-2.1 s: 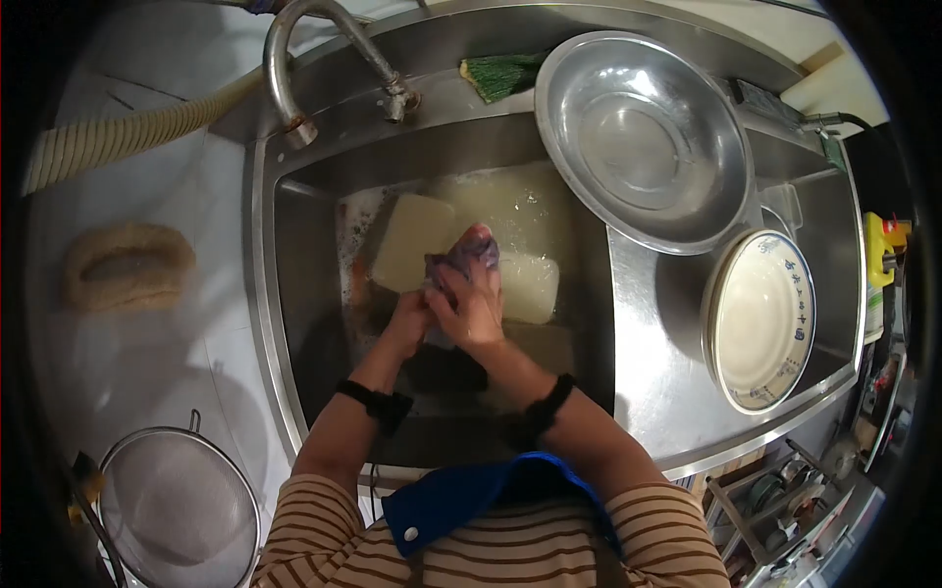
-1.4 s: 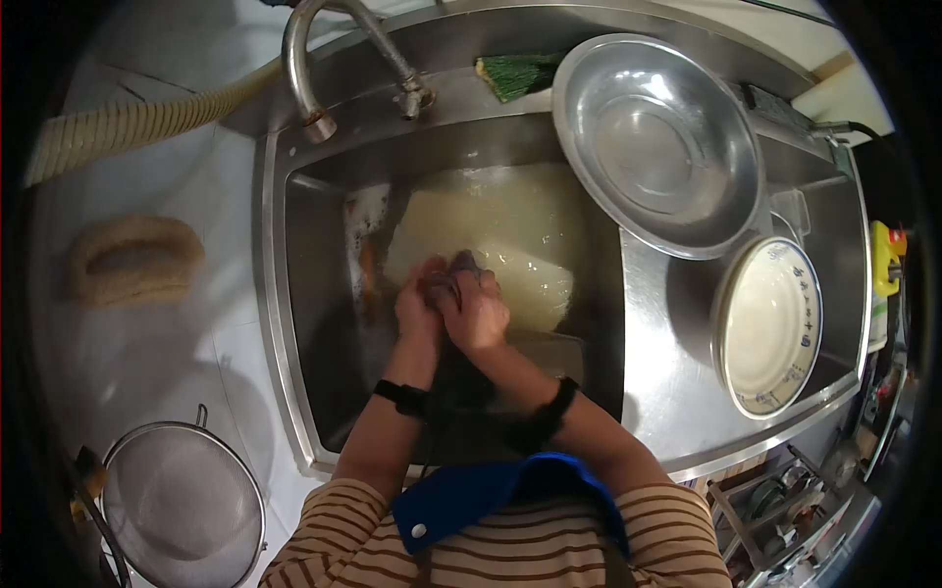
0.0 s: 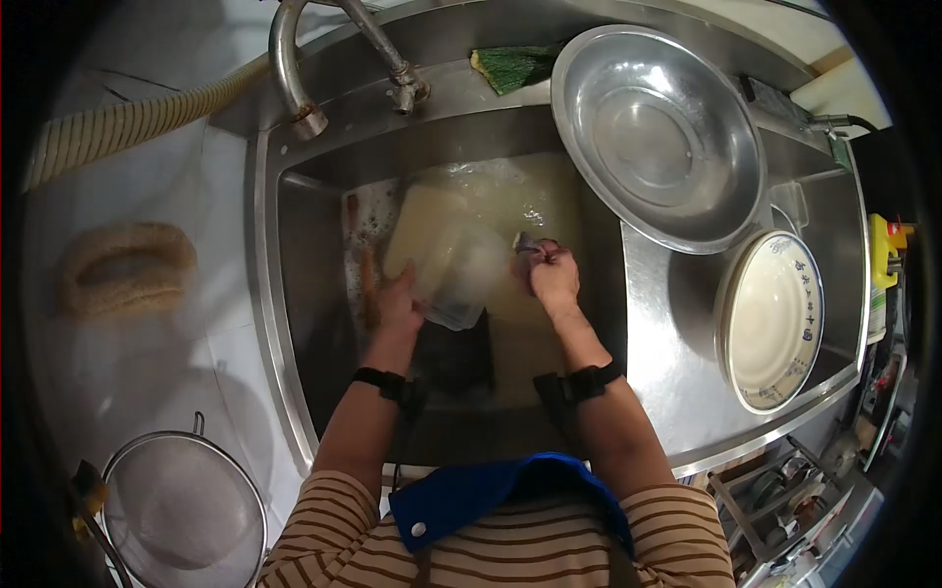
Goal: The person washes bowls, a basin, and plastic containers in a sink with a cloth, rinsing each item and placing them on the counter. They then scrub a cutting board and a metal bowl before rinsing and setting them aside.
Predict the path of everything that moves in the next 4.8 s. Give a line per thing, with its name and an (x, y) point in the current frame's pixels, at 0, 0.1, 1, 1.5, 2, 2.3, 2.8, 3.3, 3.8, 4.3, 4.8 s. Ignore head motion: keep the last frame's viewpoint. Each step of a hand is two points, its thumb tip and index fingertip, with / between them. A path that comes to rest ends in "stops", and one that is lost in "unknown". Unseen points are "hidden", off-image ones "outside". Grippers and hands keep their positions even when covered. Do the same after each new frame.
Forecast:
clear plastic container: (459, 276) (478, 274) (506, 278) (485, 276) (497, 295) (508, 273) (487, 270) (504, 267) (517, 283) (508, 275) (489, 283)
pink dishcloth: (533, 254) (526, 249) (526, 258) (505, 254) (513, 270) (505, 259) (492, 273) (535, 289) (532, 252) (504, 272) (498, 255)
left hand: (411, 261)/(412, 257) (429, 258)/(433, 261) (494, 259)/(478, 240) (451, 237)/(477, 243) (489, 285)/(483, 260) (480, 278)/(481, 243) (470, 292)/(448, 263) (481, 249)/(490, 257) (494, 282)/(498, 286) (502, 260)/(495, 257) (486, 258)/(488, 265)
right hand: (527, 260)/(526, 255) (513, 259)/(514, 251) (518, 255)/(521, 249) (467, 271)/(461, 258) (507, 279)/(509, 265) (522, 264)/(515, 245) (501, 286)/(510, 269) (476, 266)/(482, 266) (499, 287)/(501, 276) (486, 284)/(487, 271) (477, 288)/(477, 274)

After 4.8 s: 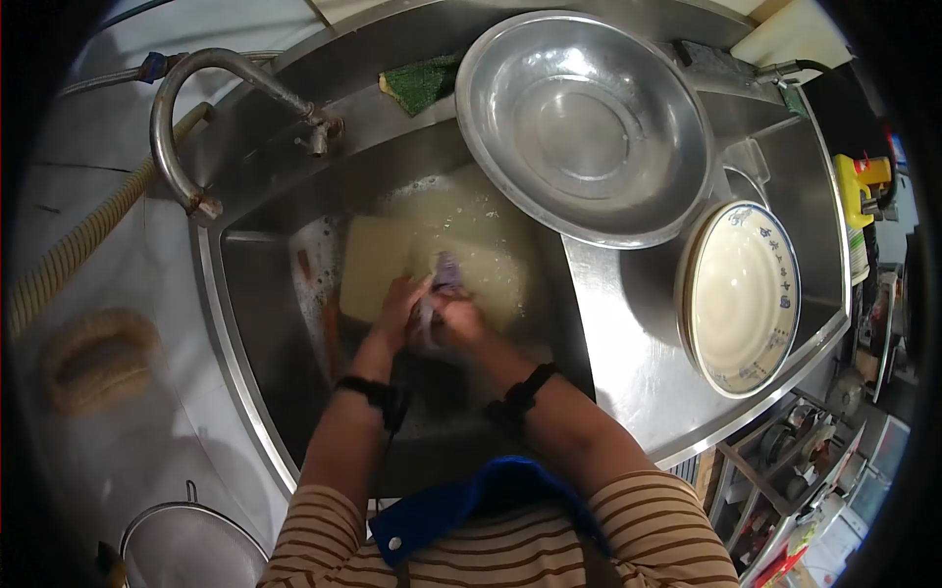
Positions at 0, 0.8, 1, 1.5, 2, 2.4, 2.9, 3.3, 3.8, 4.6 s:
clear plastic container: (439, 309) (440, 293) (439, 297) (433, 300) (431, 264) (421, 310) (402, 311) (412, 311) (450, 279) (448, 288)
pink dishcloth: (446, 276) (452, 278) (449, 276) (450, 250) (487, 276) (462, 251) (446, 292) (446, 252) (495, 283) (455, 267)
left hand: (431, 284)/(435, 289) (438, 307)/(431, 295) (417, 298)/(416, 295) (399, 315)/(386, 302) (414, 316)/(414, 308) (386, 347)/(390, 346) (357, 327)/(371, 332) (347, 319)/(362, 331) (408, 275)/(408, 285) (418, 271)/(432, 273)
right hand: (431, 313)/(429, 299) (430, 305)/(431, 294) (427, 315)/(424, 300) (446, 261)/(442, 251) (476, 286)/(478, 274) (467, 268)/(465, 266) (444, 292)/(446, 285) (445, 263)/(444, 252) (508, 282)/(512, 274) (435, 278)/(446, 269)

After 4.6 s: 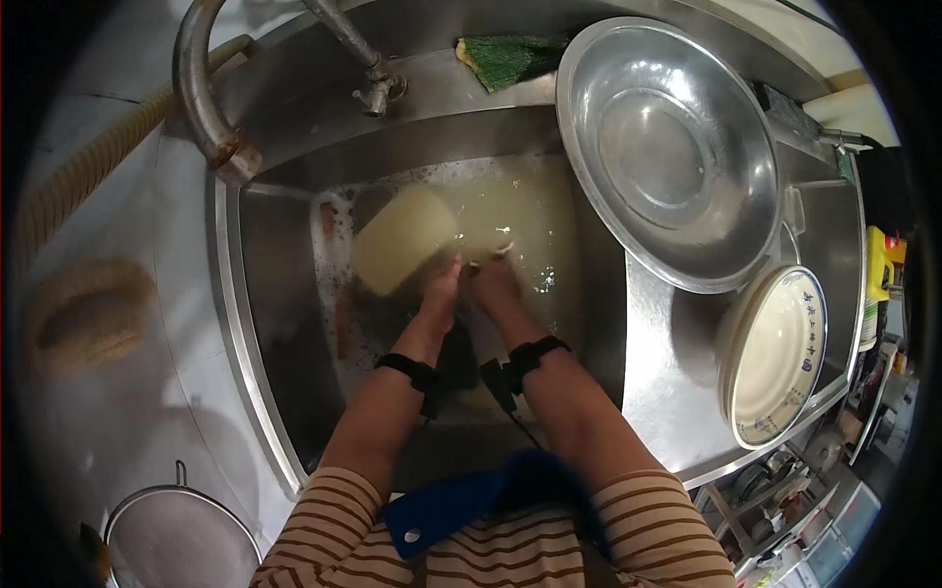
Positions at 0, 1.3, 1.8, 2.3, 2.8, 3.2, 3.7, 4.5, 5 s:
clear plastic container: (474, 276) (470, 260) (459, 260) (450, 288) (518, 297) (858, 306) (814, 255) hidden hidden
pink dishcloth: (493, 260) (504, 301) (499, 299) (524, 298) (552, 346) (543, 337) (532, 327) (524, 303) (524, 314)
black rectangular tray: (453, 360) (453, 360) (453, 360) (453, 360) (453, 360) (453, 360) (453, 360) (453, 360) (427, 376)
left hand: (454, 258)/(467, 261) (410, 271)/(418, 263) (400, 268)/(412, 262) (393, 328)/(394, 340) (502, 523)/(485, 528) unknown
right hand: (471, 268)/(483, 260) (505, 280)/(510, 289) (482, 319)/(490, 301) (518, 316)/(525, 293) (545, 355)/(550, 342) (540, 348)/(546, 331) (525, 316)/(532, 310) (504, 317)/(511, 289) (522, 308)/(534, 297)

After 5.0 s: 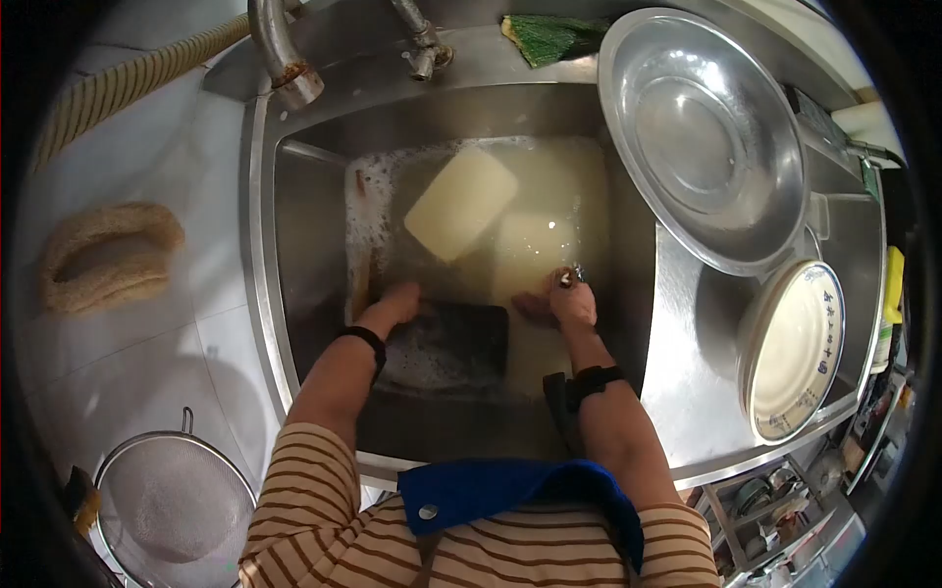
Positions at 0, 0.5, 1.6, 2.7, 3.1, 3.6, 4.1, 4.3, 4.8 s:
pink dishcloth: (551, 291) (571, 259) (549, 238) (516, 235) (453, 294) (603, 263) (500, 285) (545, 263) (513, 247)
black rectangular tray: (449, 344) (472, 320) (507, 295) (485, 316) (502, 272) (539, 313) (514, 301) (499, 295) (537, 302)
left hand: (427, 308)/(417, 298) (415, 335)/(407, 304) (455, 245)/(471, 248) (427, 265)/(462, 269) (436, 267)/(440, 268) (477, 330)/(500, 314) (438, 285)/(451, 274) (447, 284)/(452, 273) (479, 291)/(478, 272)
right hand: (549, 284)/(561, 275) (575, 270)/(586, 258) (522, 273)/(534, 242) (498, 250)/(503, 226) (463, 336)/(467, 315) (604, 272)/(617, 252) (479, 311)/(475, 290) (534, 268)/(534, 253) (491, 263)/(483, 244)

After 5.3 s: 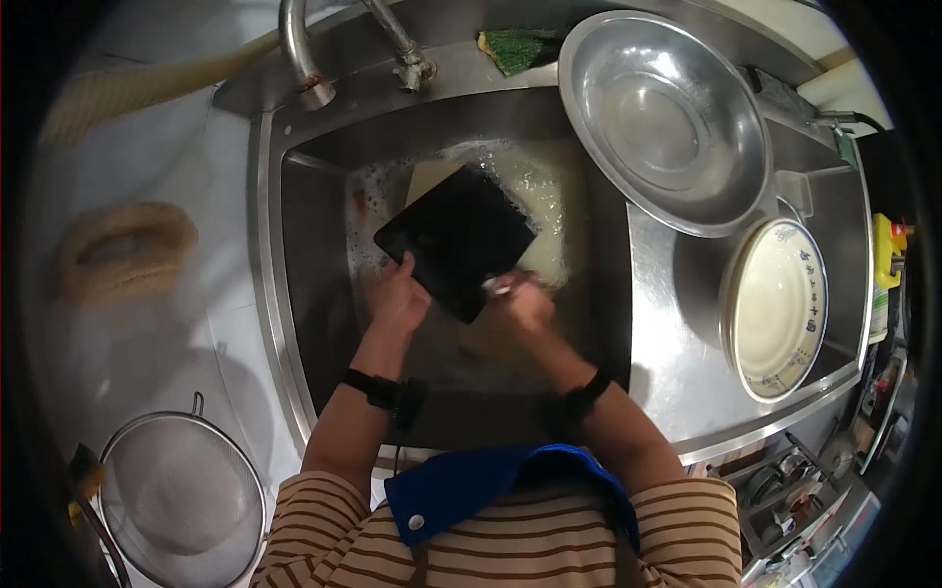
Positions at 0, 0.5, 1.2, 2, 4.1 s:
pink dishcloth: (508, 285) (515, 313) (461, 263) hidden hidden
black rectangular tray: (455, 241) (465, 280) (483, 337) (541, 437) (817, 411)
left hand: (411, 253)/(416, 245) (430, 298)/(432, 277) (432, 293)/(447, 285) (453, 502)/(463, 488) (759, 377)/(773, 358)
right hand: (492, 292)/(497, 285) (503, 326)/(511, 304) (457, 277)/(454, 260) (604, 498)/(576, 406) (773, 398)/(783, 375)

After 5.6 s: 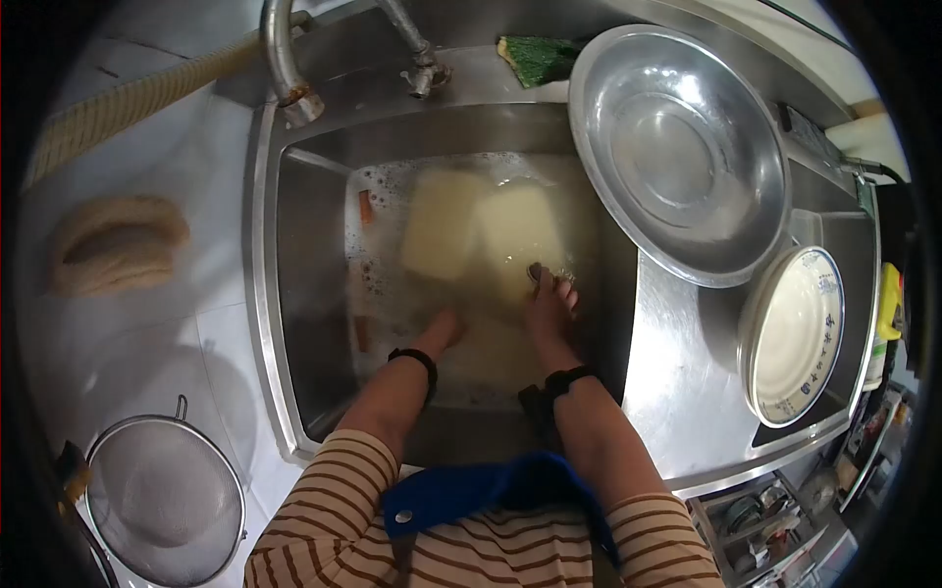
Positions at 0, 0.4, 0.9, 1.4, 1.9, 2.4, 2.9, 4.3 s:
pink dishcloth: (551, 281) (558, 296) (538, 315) (540, 351) (537, 291) (539, 299) (508, 260) (458, 228)
large steel basin: (679, 154) (679, 154) (679, 154) (669, 151) (415, 239) (451, 279) (506, 305) (483, 308)
white plastic board: (493, 350) (484, 335) (489, 347) (503, 396) (503, 396) (503, 396) (503, 396) hidden
left hand: (456, 328)/(452, 325) (444, 288)/(437, 281) (472, 302)/(462, 300) (513, 228)/(521, 212) (348, 300)/(336, 273) (389, 324)/(380, 268) (445, 317)/(445, 271) (417, 326)/(415, 294)
right hand: (534, 291)/(544, 279) (542, 289)/(553, 290) (505, 314)/(524, 289) (633, 245)/(615, 238) (531, 297)/(532, 268) (532, 302)/(542, 287) (539, 258)/(537, 240) (461, 247)/(454, 225)

